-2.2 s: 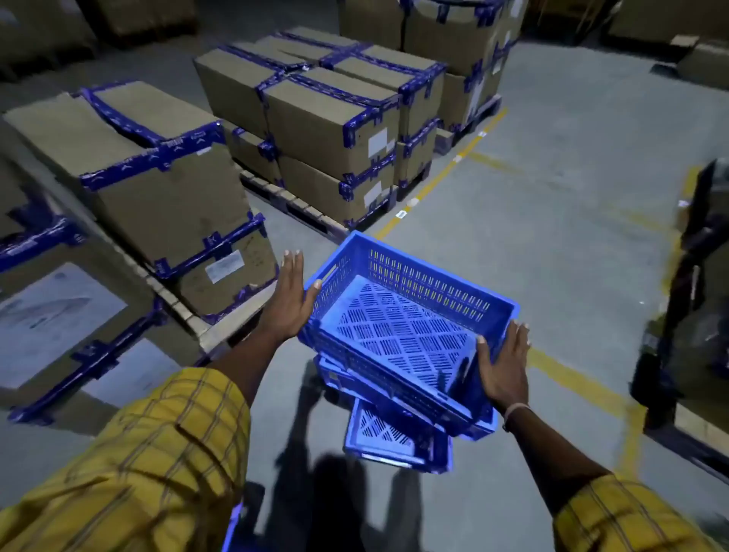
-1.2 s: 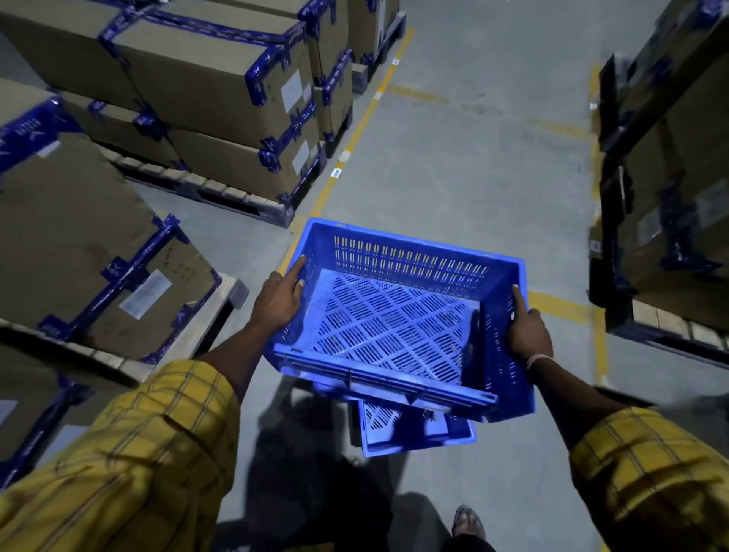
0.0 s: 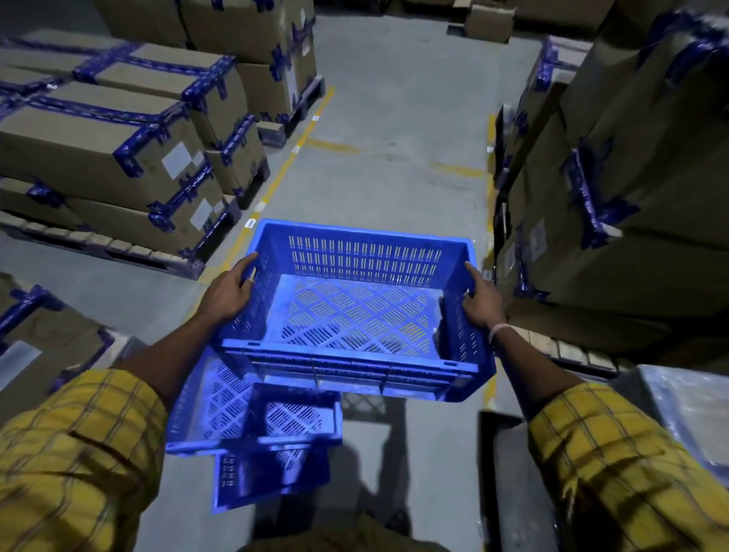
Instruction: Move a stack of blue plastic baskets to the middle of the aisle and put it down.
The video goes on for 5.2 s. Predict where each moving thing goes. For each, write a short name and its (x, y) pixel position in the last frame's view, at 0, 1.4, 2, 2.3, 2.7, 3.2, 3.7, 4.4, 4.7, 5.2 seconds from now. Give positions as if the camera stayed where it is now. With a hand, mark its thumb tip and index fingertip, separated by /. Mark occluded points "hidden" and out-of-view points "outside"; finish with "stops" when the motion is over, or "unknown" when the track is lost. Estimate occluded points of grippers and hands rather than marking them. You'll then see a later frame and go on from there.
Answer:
blue plastic basket: (359, 310) (423, 162) (426, 121) (428, 99) (436, 69) (438, 48) (442, 34) (449, 18) stops
left hand: (248, 281)/(254, 253) (386, 96)/(388, 81) (389, 49)/(392, 37) (395, 25)/(400, 14) outside outside outside outside stops
right hand: (468, 297)/(468, 265) (514, 104)/(512, 88) (493, 62)/(495, 49) (492, 44)/(495, 32) (495, 14)/(497, 4) outside outside outside outside outside

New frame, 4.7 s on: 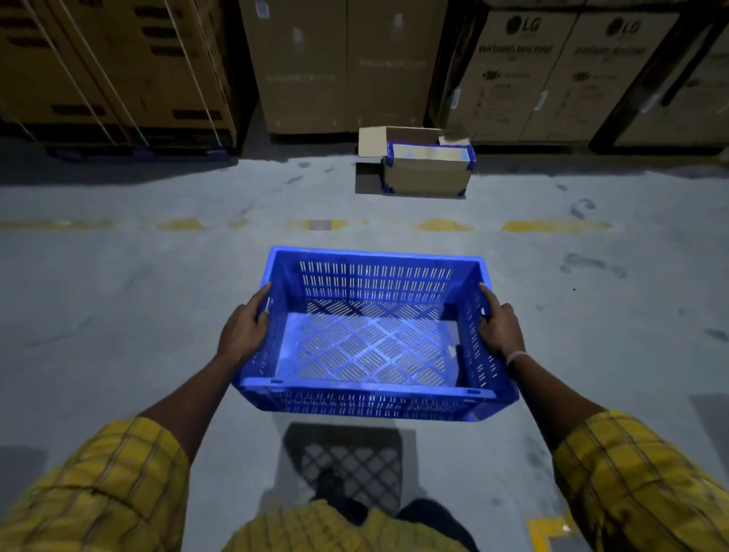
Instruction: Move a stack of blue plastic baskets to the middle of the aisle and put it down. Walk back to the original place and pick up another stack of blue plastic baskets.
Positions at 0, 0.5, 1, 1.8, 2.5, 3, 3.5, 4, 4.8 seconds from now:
blue plastic basket: (374, 333) (369, 277) (370, 276) (364, 289) (364, 292) (364, 292) (364, 292) (364, 292) hidden
left hand: (263, 313)/(267, 283) (289, 230)/(289, 209) (313, 237)/(312, 223) (320, 267)/(319, 256) (323, 252)/(316, 251) (296, 221)/(286, 221) (258, 253)/(237, 259) (246, 430)/(213, 459) outside
right hand: (483, 317)/(482, 284) (449, 233)/(450, 207) (423, 243)/(423, 223) (401, 272)/(402, 256) (389, 249)/(397, 242) (352, 205)/(358, 196) (318, 200)/(312, 185) (255, 283)/(232, 268) outside

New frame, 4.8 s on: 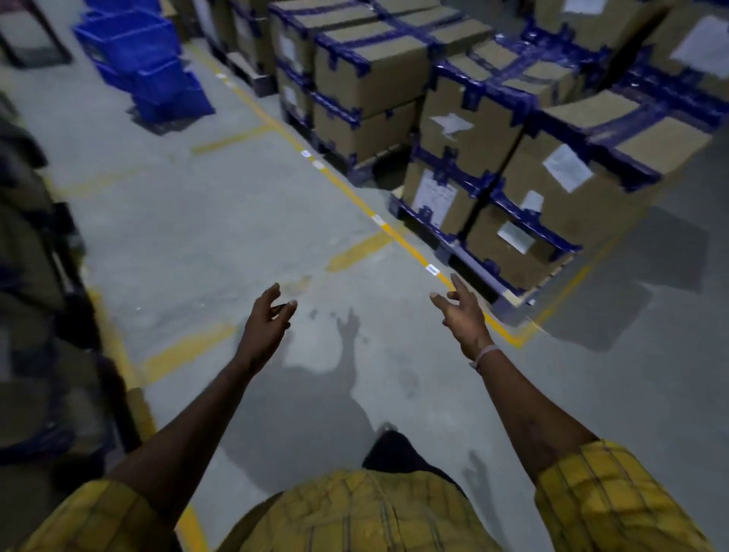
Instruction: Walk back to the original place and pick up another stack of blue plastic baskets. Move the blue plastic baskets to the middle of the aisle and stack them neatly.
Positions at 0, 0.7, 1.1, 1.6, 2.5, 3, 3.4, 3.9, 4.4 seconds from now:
left hand: (292, 302)/(277, 284) (167, 194)/(150, 193) (121, 152)/(108, 154) (84, 81)/(74, 80) (47, 11)/(40, 13) outside outside outside outside
right hand: (432, 293)/(449, 276) (278, 156)/(292, 155) (215, 118)/(232, 120) (168, 60)/(189, 69) outside/(128, 7) outside outside outside outside

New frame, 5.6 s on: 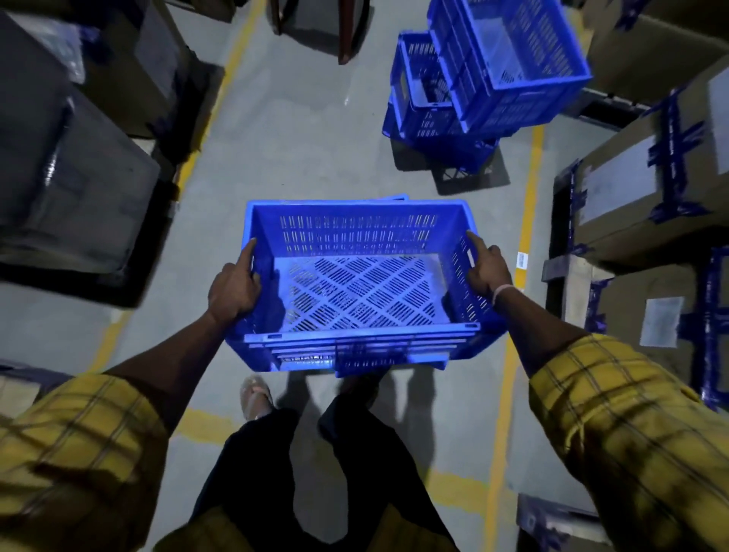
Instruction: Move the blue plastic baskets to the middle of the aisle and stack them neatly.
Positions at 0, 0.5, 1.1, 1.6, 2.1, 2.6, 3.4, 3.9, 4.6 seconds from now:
blue plastic basket: (362, 287) (317, 275) (207, 371) (138, 500) outside outside outside outside hidden
left hand: (253, 277)/(247, 242) (131, 321)/(121, 275) outside outside outside outside unknown
right hand: (471, 268)/(472, 233) (441, 254)/(428, 205) (301, 278)/(250, 244) (150, 382)/(68, 376) outside outside unknown

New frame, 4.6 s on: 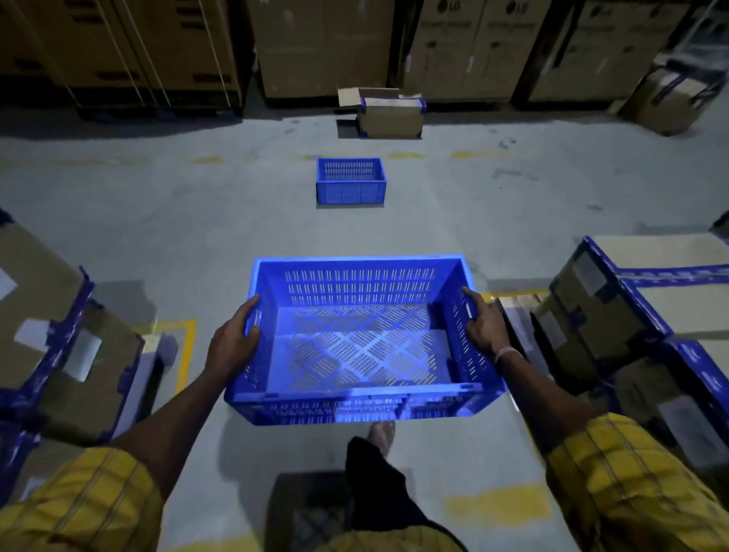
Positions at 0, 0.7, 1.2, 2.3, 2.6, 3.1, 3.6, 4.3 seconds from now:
blue plastic basket: (363, 340) (355, 188) (342, 135) (352, 103) (351, 123) (352, 149) stops
left hand: (255, 328)/(254, 298) (283, 180)/(280, 161) (285, 122)/(284, 107) (309, 99)/(307, 90) (313, 120)/(312, 112) (319, 147)/(318, 139) stops
right hand: (477, 324)/(468, 291) (426, 170)/(420, 154) (400, 123)/(398, 111) (391, 97)/(390, 89) (386, 119)/(386, 112) (383, 146)/(383, 138) (379, 147)/(384, 132) (380, 152)/(384, 137)

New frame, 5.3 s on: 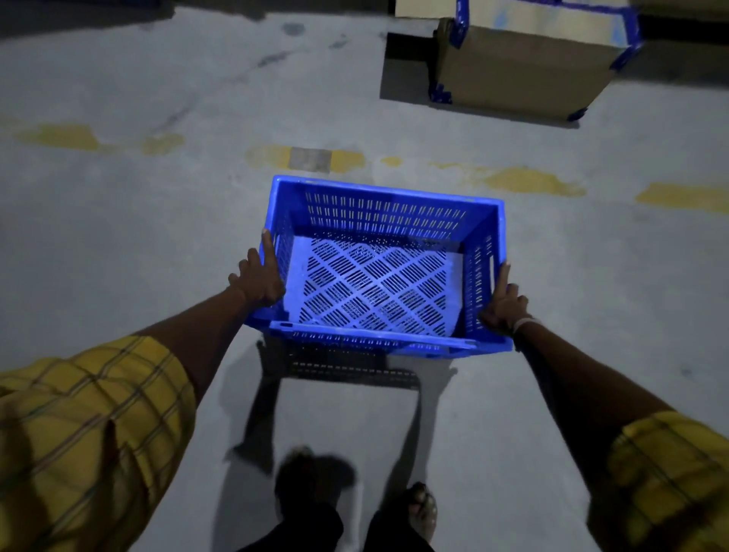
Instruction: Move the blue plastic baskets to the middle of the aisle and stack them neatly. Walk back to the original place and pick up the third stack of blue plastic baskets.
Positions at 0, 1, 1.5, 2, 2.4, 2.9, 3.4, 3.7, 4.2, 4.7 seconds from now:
blue plastic basket: (383, 267) (368, 297) (368, 297) (368, 297) hidden hidden hidden hidden hidden hidden
left hand: (285, 283)/(264, 233) outside unknown
right hand: (479, 312)/(508, 262) (257, 475)/(332, 288) unknown

